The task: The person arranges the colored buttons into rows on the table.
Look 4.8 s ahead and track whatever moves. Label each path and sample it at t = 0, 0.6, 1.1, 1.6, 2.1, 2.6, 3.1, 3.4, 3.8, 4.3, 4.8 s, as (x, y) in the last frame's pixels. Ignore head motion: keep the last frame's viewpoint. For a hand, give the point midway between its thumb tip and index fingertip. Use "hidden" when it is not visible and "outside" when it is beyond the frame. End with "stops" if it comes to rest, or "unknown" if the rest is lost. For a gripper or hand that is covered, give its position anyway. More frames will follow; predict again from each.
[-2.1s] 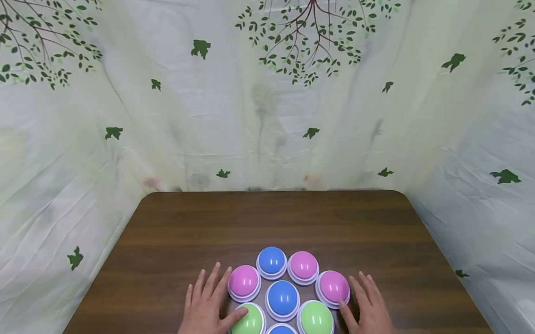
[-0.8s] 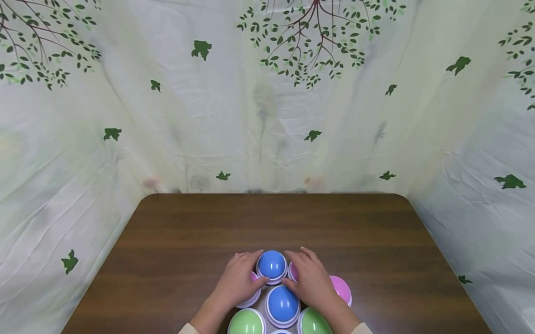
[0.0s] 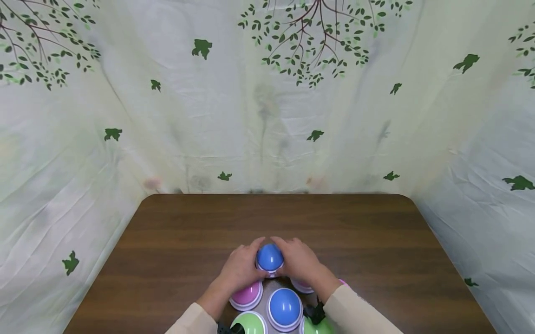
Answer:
blue button: (270, 259) (262, 247) stops
pink button: (303, 283) (303, 283) (303, 283) (309, 275) (306, 252) (305, 247) stops
pink button: (337, 297) (337, 297) (337, 297) (337, 297) (337, 297) (337, 297) (337, 297) (337, 297) (340, 297) (348, 270) (349, 247)
left hand: (259, 256) (251, 245) (270, 250) (294, 271) (292, 247) (291, 242) (303, 250) (322, 289) (325, 292) (331, 267) (335, 251)
right hand: (264, 255) (258, 245) (288, 249) (302, 271) (299, 248) (299, 244) (307, 245) (327, 273) (331, 294) (340, 269) (342, 245)

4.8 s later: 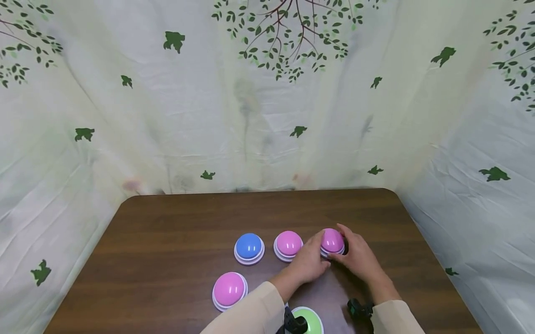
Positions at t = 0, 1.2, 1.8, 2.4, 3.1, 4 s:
pink button: (230, 290) (230, 290) (226, 292) (219, 288) (204, 250) (204, 249)
left hand: (319, 247) (314, 259) (224, 291) (203, 283) (187, 243) (193, 262)
right hand: (326, 241) (309, 247) (228, 287) (214, 284) (198, 247) (202, 258)

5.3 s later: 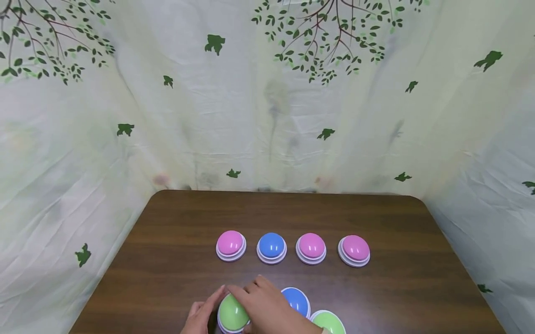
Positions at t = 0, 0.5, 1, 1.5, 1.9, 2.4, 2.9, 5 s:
green button: (233, 315) (216, 294) (219, 294) stops
blue button: (293, 304) (293, 304) (293, 304) (293, 304) (293, 307) (283, 300) (268, 294) (270, 294)
left hand: (223, 307) (206, 291) (210, 294) (242, 289) (280, 301) (269, 294) (255, 290) (313, 310)
right hand: (227, 307) (211, 291) (216, 291) (267, 288) (292, 307) (280, 296) (266, 291) unknown

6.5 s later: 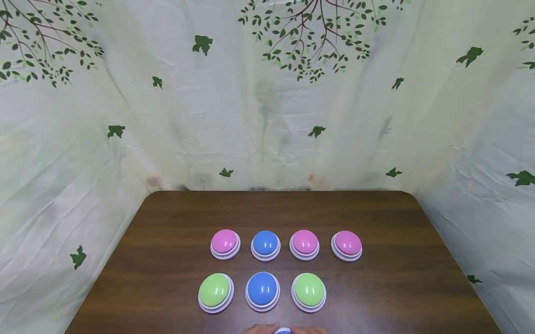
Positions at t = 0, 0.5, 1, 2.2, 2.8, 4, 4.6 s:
blue button: (283, 331) (296, 330) (348, 319) (364, 293) (359, 293) stops
left hand: (273, 333) (287, 331) (336, 315) (351, 287) (327, 291) (252, 290) (252, 291)

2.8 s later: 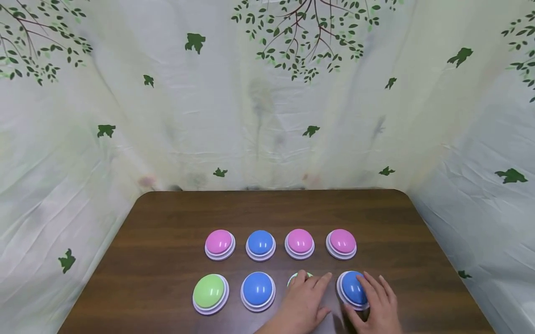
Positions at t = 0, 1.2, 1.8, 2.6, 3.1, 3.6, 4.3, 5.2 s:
left hand: (322, 289) (248, 290) (248, 291) (201, 291) (203, 294) stops
right hand: (339, 286) (296, 289) (296, 290) (350, 291) stops

